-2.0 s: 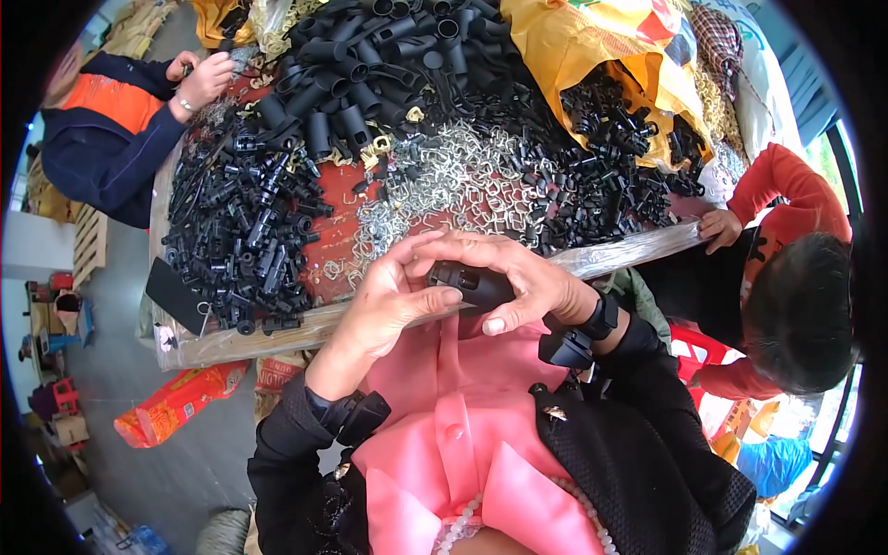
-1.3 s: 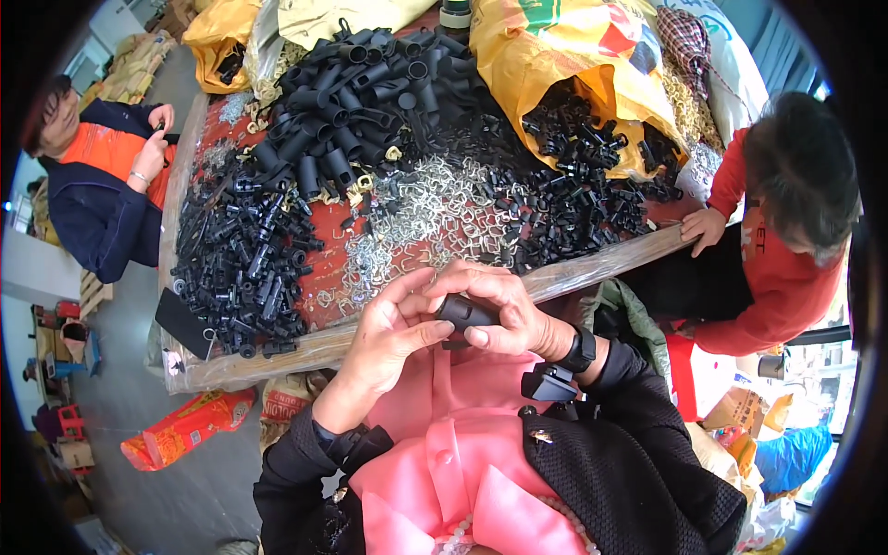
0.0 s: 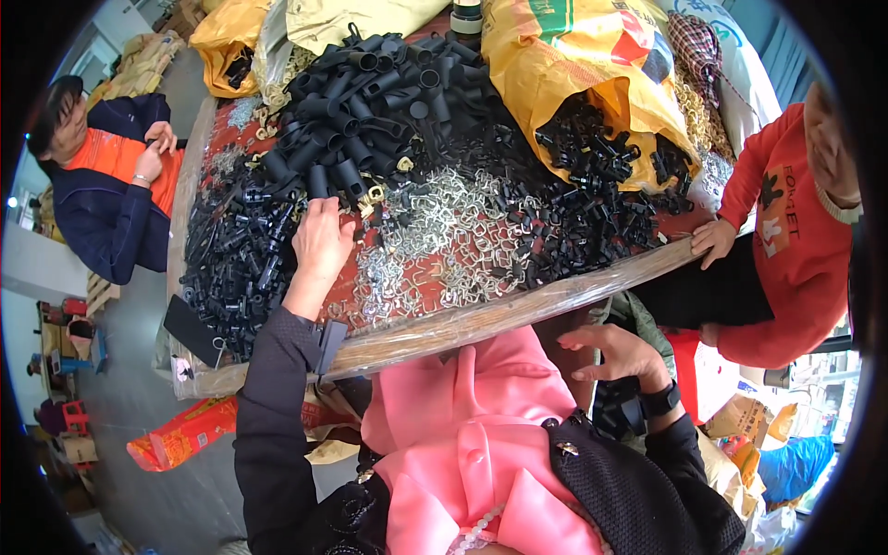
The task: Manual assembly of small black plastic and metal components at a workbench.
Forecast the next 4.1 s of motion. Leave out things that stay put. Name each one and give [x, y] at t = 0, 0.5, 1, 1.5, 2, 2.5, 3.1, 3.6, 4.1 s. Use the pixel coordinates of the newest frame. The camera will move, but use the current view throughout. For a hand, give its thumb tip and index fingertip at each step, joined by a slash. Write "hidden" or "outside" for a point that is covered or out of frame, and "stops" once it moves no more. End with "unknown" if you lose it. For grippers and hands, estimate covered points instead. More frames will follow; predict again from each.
small black plastic valve part: hidden hidden [329, 265] [364, 286] [358, 289] [345, 286] [350, 311] [355, 306] [377, 323]
left hand: [349, 222]/[334, 196] [306, 250]/[300, 235] [329, 255]/[330, 245] [355, 286]/[357, 275] [356, 297]/[352, 275] [350, 294]/[343, 276] [371, 309]/[361, 295] [378, 302]/[375, 302] [396, 320]/[392, 315]
right hand: [578, 377]/[567, 341] [527, 378]/[500, 333] [473, 320]/[469, 299] [432, 288]/[431, 277] [435, 285]/[435, 273] [411, 283]/[409, 271] [439, 284]/[433, 270] [439, 260]/[442, 256] [437, 264]/[438, 263]

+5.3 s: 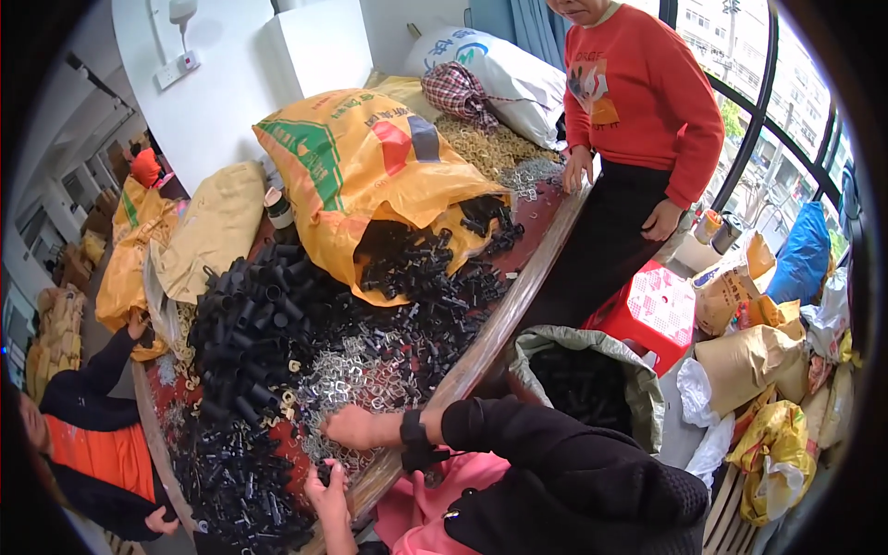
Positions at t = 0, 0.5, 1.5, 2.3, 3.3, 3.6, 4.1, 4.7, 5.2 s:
small black plastic valve part: [325, 473] [326, 467] [348, 461] [340, 453] [341, 452] [327, 468] [336, 468] [339, 452] [365, 451]
left hand: [339, 464]/[333, 462] [335, 461]/[332, 458] [358, 452]/[354, 451] [353, 446]/[353, 446] [353, 445]/[354, 445] [345, 456]/[344, 454] [347, 461]/[348, 458] [348, 451]/[348, 440] [356, 460]/[366, 444]
right hand: [341, 435]/[331, 427] [361, 425]/[360, 417] [360, 449]/[355, 446] [354, 436]/[361, 440] [357, 438]/[362, 439] [351, 433]/[354, 429] [366, 464]/[361, 454] [370, 442]/[375, 441] [385, 455]/[375, 452]

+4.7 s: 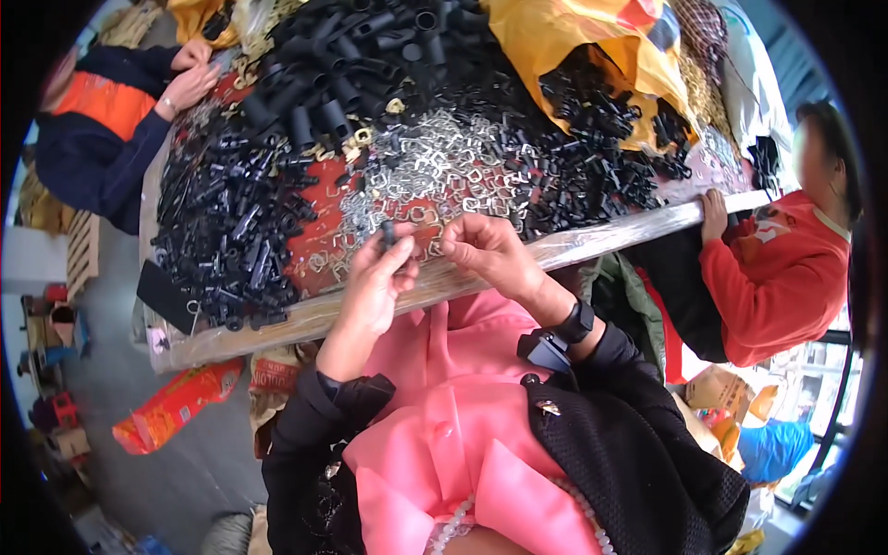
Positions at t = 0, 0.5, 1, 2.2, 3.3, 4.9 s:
small black plastic valve part: [387, 237] [428, 256] [447, 274] [436, 254] [434, 230] [424, 237]
left hand: [401, 241]/[405, 228] [411, 260]/[430, 247] [436, 283]/[452, 270] [416, 263]/[434, 255] [413, 240]/[429, 225] [408, 260]/[421, 233]
right hand: [442, 249]/[447, 252] [449, 276]/[445, 266] [456, 297]/[455, 289] [486, 205]/[489, 199] [472, 210]/[471, 235] [461, 232]/[458, 244]

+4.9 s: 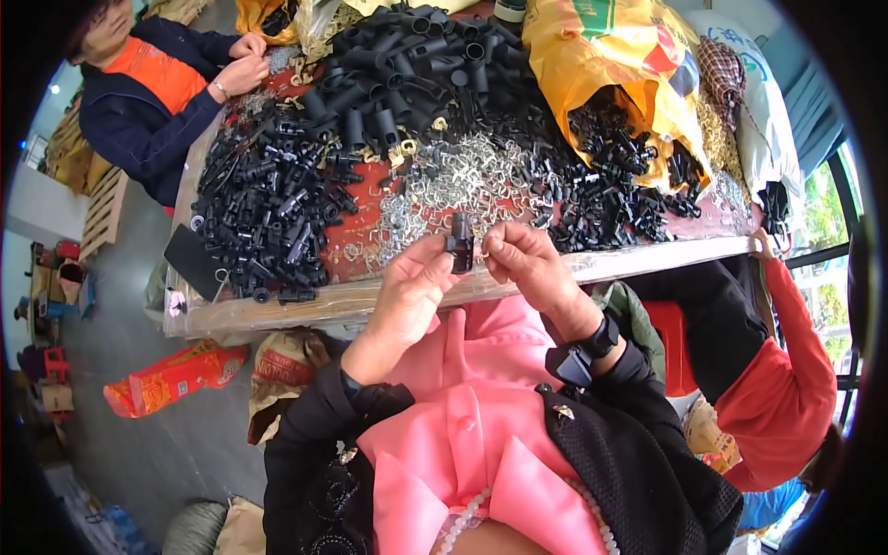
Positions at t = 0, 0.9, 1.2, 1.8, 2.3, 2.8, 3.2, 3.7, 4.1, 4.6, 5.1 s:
small black plastic valve part: [459, 243] [462, 258] [465, 264] [472, 270] [404, 261] [385, 265] [391, 284] hidden hidden hidden [389, 317]
silver metal clip: [483, 248] [472, 263] [472, 271] hidden hidden hidden hidden hidden hidden hidden hidden
glass tea bottle with beige sleeve: [509, 10] [509, 10] [509, 10] [509, 10] [509, 10] [509, 10] [509, 10] [509, 17] [516, 19] [502, 17] [489, 3]
left hand: [444, 260]/[456, 240] [443, 271]/[458, 256] [446, 279]/[463, 265] [457, 283]/[470, 271] [405, 278]/[395, 254] [385, 282]/[380, 256] [391, 297]/[387, 268] [390, 300]/[388, 283] [390, 309]/[388, 289] [382, 321]/[380, 297] [399, 325]/[393, 293]
right hand: [492, 242]/[488, 253] [486, 259]/[482, 265] [478, 279]/[481, 271] [479, 297]/[482, 286] [498, 179]/[500, 172] [492, 77]/[495, 77] [506, 35]/[512, 37] [506, 18]/[526, 21] [507, 18]/[527, 15] [493, 17]/[521, 14] [490, 0]/outside

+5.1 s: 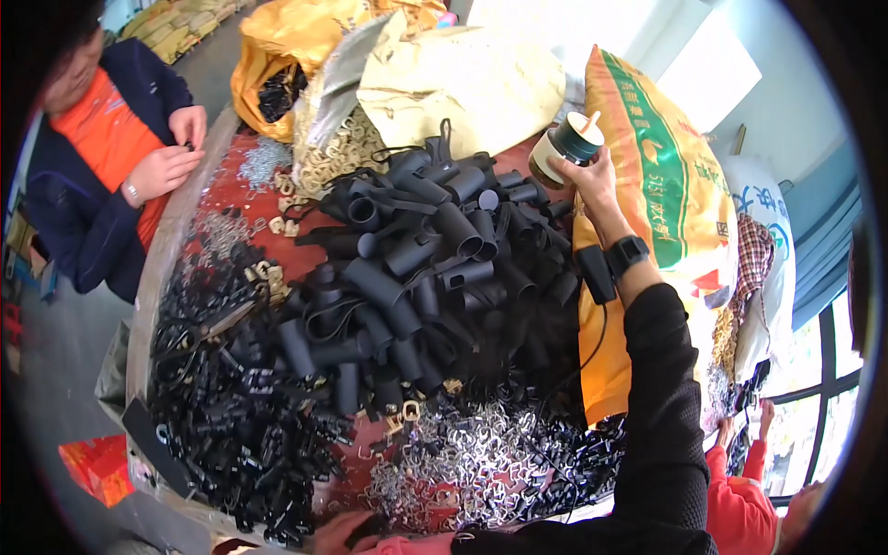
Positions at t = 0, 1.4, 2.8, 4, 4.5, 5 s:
small black plastic valve part: [366, 529] [220, 451] [277, 441] [270, 479] [423, 511] [450, 487]
glass tea bottle with beige sleeve: [555, 161] [339, 537] [379, 552] outside [496, 546] [519, 544]
dark green bottle lid with peach handle: [579, 137] outside outside outside outside outside
left hand: [375, 535]/[372, 509] [232, 456]/[213, 450] [280, 457]/[278, 439] [280, 491]/[269, 473] [415, 521]/[416, 501] [443, 496]/[441, 483]
right hand: [559, 162]/[586, 144] outside/[343, 497] outside/[405, 496] outside/[494, 507] outside/[556, 491] outside/[575, 490]

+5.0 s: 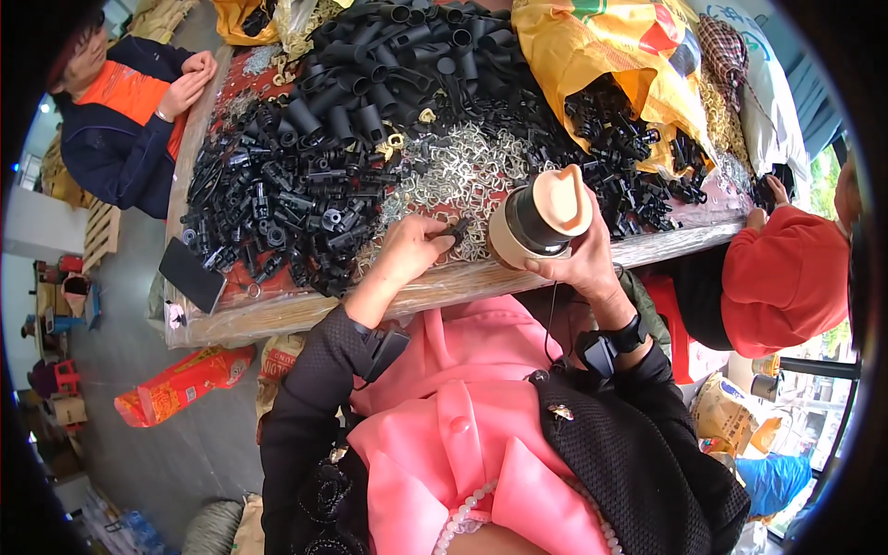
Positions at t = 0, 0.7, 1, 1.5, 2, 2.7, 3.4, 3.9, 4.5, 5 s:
glass tea bottle with beige sleeve: [520, 233] [485, 258] [482, 268] [488, 297] [498, 302] [510, 326] [530, 391] [520, 419] [529, 414] [490, 390]
dark green bottle lid with peach handle: [552, 210] [508, 238] [506, 248] [518, 280] [613, 240] [647, 282] [608, 238] stops
left hand: [448, 243]/[446, 234] [510, 312]/[467, 196] [507, 318]/[457, 197] [507, 341]/[486, 227] [502, 353]/[496, 240] [508, 382]/[507, 231] [519, 325]/[517, 215] [522, 352]/[557, 255] [534, 413]/[511, 311] [495, 417]/[449, 323]
right hand: [528, 264]/[564, 172] [492, 302]/[524, 187] [486, 330]/[528, 184] [499, 327]/[500, 216] [647, 342]/[566, 161] [693, 271]/[632, 246] [631, 236]/[607, 215] [616, 241]/[601, 214] [618, 246]/[606, 211] [621, 247]/[608, 210]

